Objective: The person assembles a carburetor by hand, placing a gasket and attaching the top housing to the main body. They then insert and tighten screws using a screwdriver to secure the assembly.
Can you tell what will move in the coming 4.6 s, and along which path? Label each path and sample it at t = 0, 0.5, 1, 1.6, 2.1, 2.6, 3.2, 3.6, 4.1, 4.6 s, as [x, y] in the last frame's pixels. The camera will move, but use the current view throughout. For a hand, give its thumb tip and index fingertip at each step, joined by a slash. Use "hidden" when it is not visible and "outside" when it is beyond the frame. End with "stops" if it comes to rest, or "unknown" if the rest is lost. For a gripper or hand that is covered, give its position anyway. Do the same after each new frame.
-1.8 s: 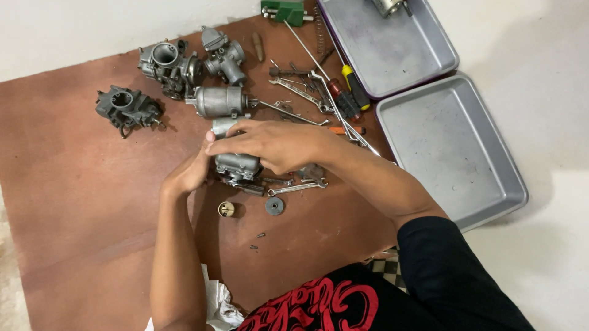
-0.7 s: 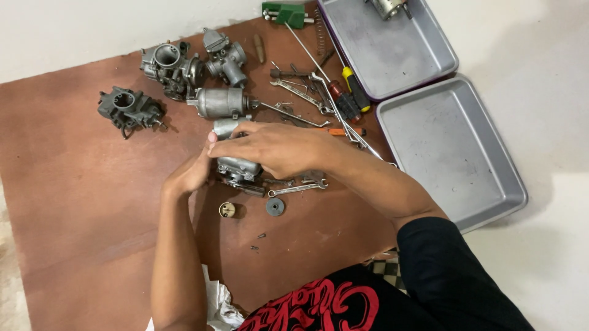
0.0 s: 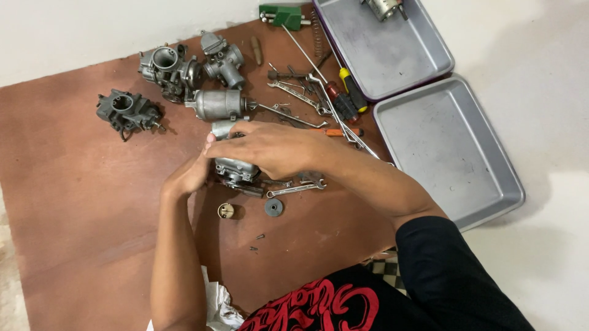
silver carburetor body: [236, 172] [236, 171] [234, 170] [235, 166] [234, 166] [231, 165] stops
silver carburetor bowl cover: [236, 163] [237, 162] [235, 160] [235, 158] [233, 158] [230, 156] [231, 156] [231, 153] [258, 116] [258, 120]
left hand: [212, 132]/[216, 144] [216, 130]/[220, 142] [215, 129]/[220, 146] [214, 133]/[213, 148] [221, 138]/[218, 152] [219, 138]/[210, 147] [208, 127]/[210, 144] [211, 127]/[214, 145] [203, 134]/[211, 130] [203, 134]/[210, 134]
right hand: [266, 154]/[207, 148] [265, 155]/[206, 149] [263, 158]/[206, 150] [246, 172]/[230, 149] [243, 170]/[229, 150] [243, 179]/[224, 144] [232, 170]/[223, 146] [232, 167]/[228, 141] [276, 108]/[261, 97] [279, 104]/[257, 104]

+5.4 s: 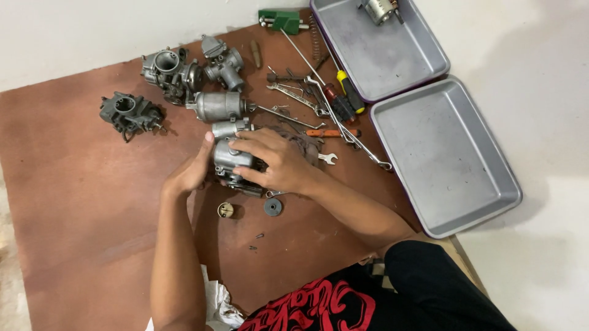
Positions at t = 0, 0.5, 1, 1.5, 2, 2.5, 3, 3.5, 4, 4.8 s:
silver carburetor body: [234, 165] [235, 165] [234, 166] [234, 166] [233, 166] [233, 165] [238, 168] [237, 165] [242, 167] [237, 152]
silver carburetor bowl cover: [233, 155] [234, 154] [233, 157] [233, 157] [232, 160] [233, 159] [237, 163] [238, 159] [241, 159] [243, 168]
left hand: [225, 120]/[231, 147] [222, 124]/[226, 151] [221, 127]/[222, 146] [213, 137]/[212, 149] [222, 143]/[219, 157] [225, 140]/[217, 159] [224, 144]/[218, 180] [228, 142]/[223, 167] [231, 143]/[223, 170] [230, 184]/[227, 152]
right hand: [236, 169]/[232, 145] [237, 167]/[233, 143] [237, 172]/[230, 148] [237, 170]/[229, 152] [239, 178]/[226, 150] [248, 180]/[228, 147] [253, 180]/[230, 150] [250, 151]/[250, 135] [251, 168]/[258, 150] [257, 191]/[256, 138]

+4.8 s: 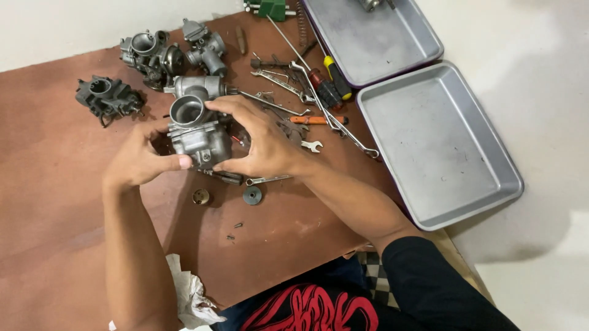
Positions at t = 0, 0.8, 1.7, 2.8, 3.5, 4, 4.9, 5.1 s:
silver carburetor body: [195, 127] [205, 102] [204, 100] [204, 104] [212, 98] [211, 96] [202, 98] [204, 101]
silver carburetor bowl cover: [202, 145] [221, 141] [218, 137] [218, 136] [220, 131] [222, 128] [215, 130] [219, 137]
left hand: [189, 165]/[192, 132] [221, 156]/[185, 124] [228, 152]/[178, 119] [210, 131]/[182, 102] [217, 128]/[184, 99] [228, 147]/[180, 110] [227, 154]/[180, 127] [226, 152]/[177, 129]
right hand: [216, 171]/[208, 105] [218, 148]/[220, 87] [223, 120]/[214, 86] [226, 116]/[216, 93] [216, 115]/[221, 78] [230, 143]/[216, 89] [221, 162]/[211, 105] [221, 153]/[210, 101]

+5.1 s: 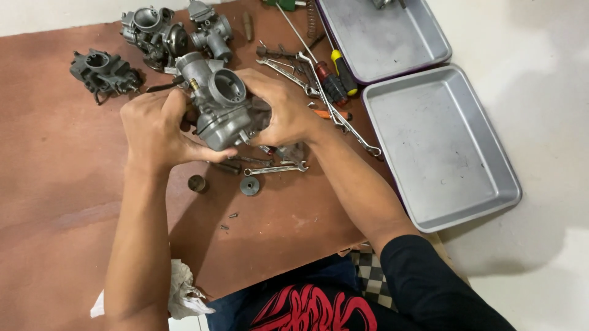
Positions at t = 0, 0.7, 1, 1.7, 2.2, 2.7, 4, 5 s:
silver carburetor body: [216, 90] [216, 88] [216, 87] [213, 127] [216, 134] [217, 134] [218, 132] [223, 133]
silver carburetor bowl cover: [227, 128] [231, 125] [230, 125] [216, 115] [217, 118] [217, 117] [217, 117] [222, 121]
left hand: [233, 144]/[185, 117] [230, 130]/[188, 106] [231, 137]/[189, 103] [206, 118]/[183, 146] [201, 102]/[191, 150] [204, 104]/[201, 153] [206, 105]/[206, 140] [218, 121]/[207, 156]
right hand: [230, 143]/[224, 89] [244, 111]/[226, 73] [240, 120]/[227, 71] [219, 138]/[212, 77] [227, 118]/[227, 98] [229, 109]/[226, 108] [223, 111]/[223, 99] [231, 122]/[219, 100]

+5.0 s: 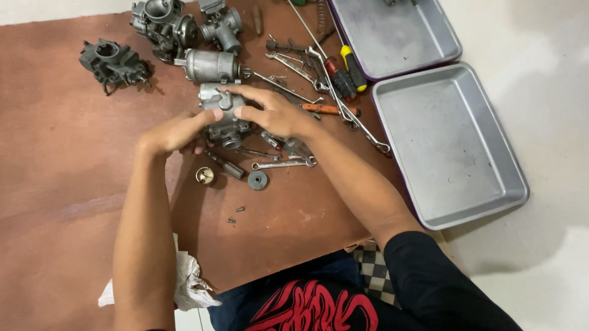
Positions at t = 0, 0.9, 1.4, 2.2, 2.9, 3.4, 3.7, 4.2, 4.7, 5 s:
small dark screw: [240, 209] [240, 209] [240, 209] [240, 209] [240, 209] [240, 209] [240, 209] [237, 173] [232, 125] [244, 99]
left hand: [221, 112]/[209, 147] [220, 109]/[210, 146] [222, 113]/[210, 146] [225, 110]/[213, 145] [220, 108]/[212, 146] [222, 109]/[213, 145] [224, 106]/[215, 146] [219, 108]/[213, 141] [220, 110]/[213, 144] [222, 124]/[207, 150]
right hand: [235, 112]/[223, 90] [251, 192]/[252, 189] [253, 191]/[253, 187] [266, 106]/[258, 98] [243, 127]/[230, 92] [265, 146]/[264, 139] [259, 173]/[259, 175] [247, 210]/[246, 205] [246, 127]/[236, 127] [253, 104]/[248, 96]

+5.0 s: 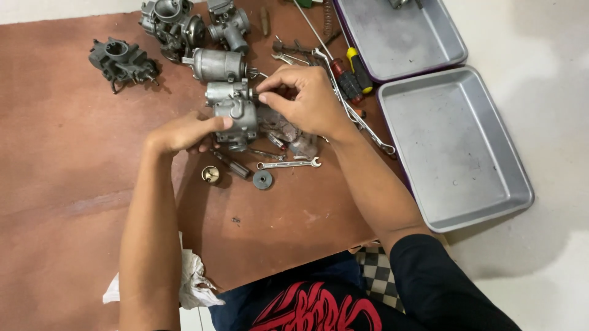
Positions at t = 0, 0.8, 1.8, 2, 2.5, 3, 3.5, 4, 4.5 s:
silver carburetor body: [236, 126] [243, 141] [239, 138] [240, 138] [234, 135] [232, 132] [225, 123] [224, 120] [221, 125]
silver carburetor bowl cover: [236, 118] [247, 142] [240, 138] [242, 138] [235, 132] [232, 127] [222, 112] [220, 109] [217, 116]
small dark screw: [256, 95] [256, 99] [261, 124] [260, 119] [259, 117] [258, 116] [254, 110] [252, 112] [252, 115]
left hand: [229, 120]/[214, 146] [234, 152]/[221, 148] [230, 148]/[218, 149] [229, 150]/[218, 149] [225, 139]/[211, 146] [225, 131]/[203, 144] [205, 110]/[217, 133] [203, 102]/[218, 130] [196, 116]/[214, 127]
right hand: [263, 100]/[258, 92] [266, 105]/[257, 101] [270, 125]/[264, 126] [269, 122]/[262, 122] [270, 120]/[262, 120] [267, 119]/[260, 116] [259, 107]/[249, 108] [253, 109]/[247, 109] [254, 114]/[248, 111]

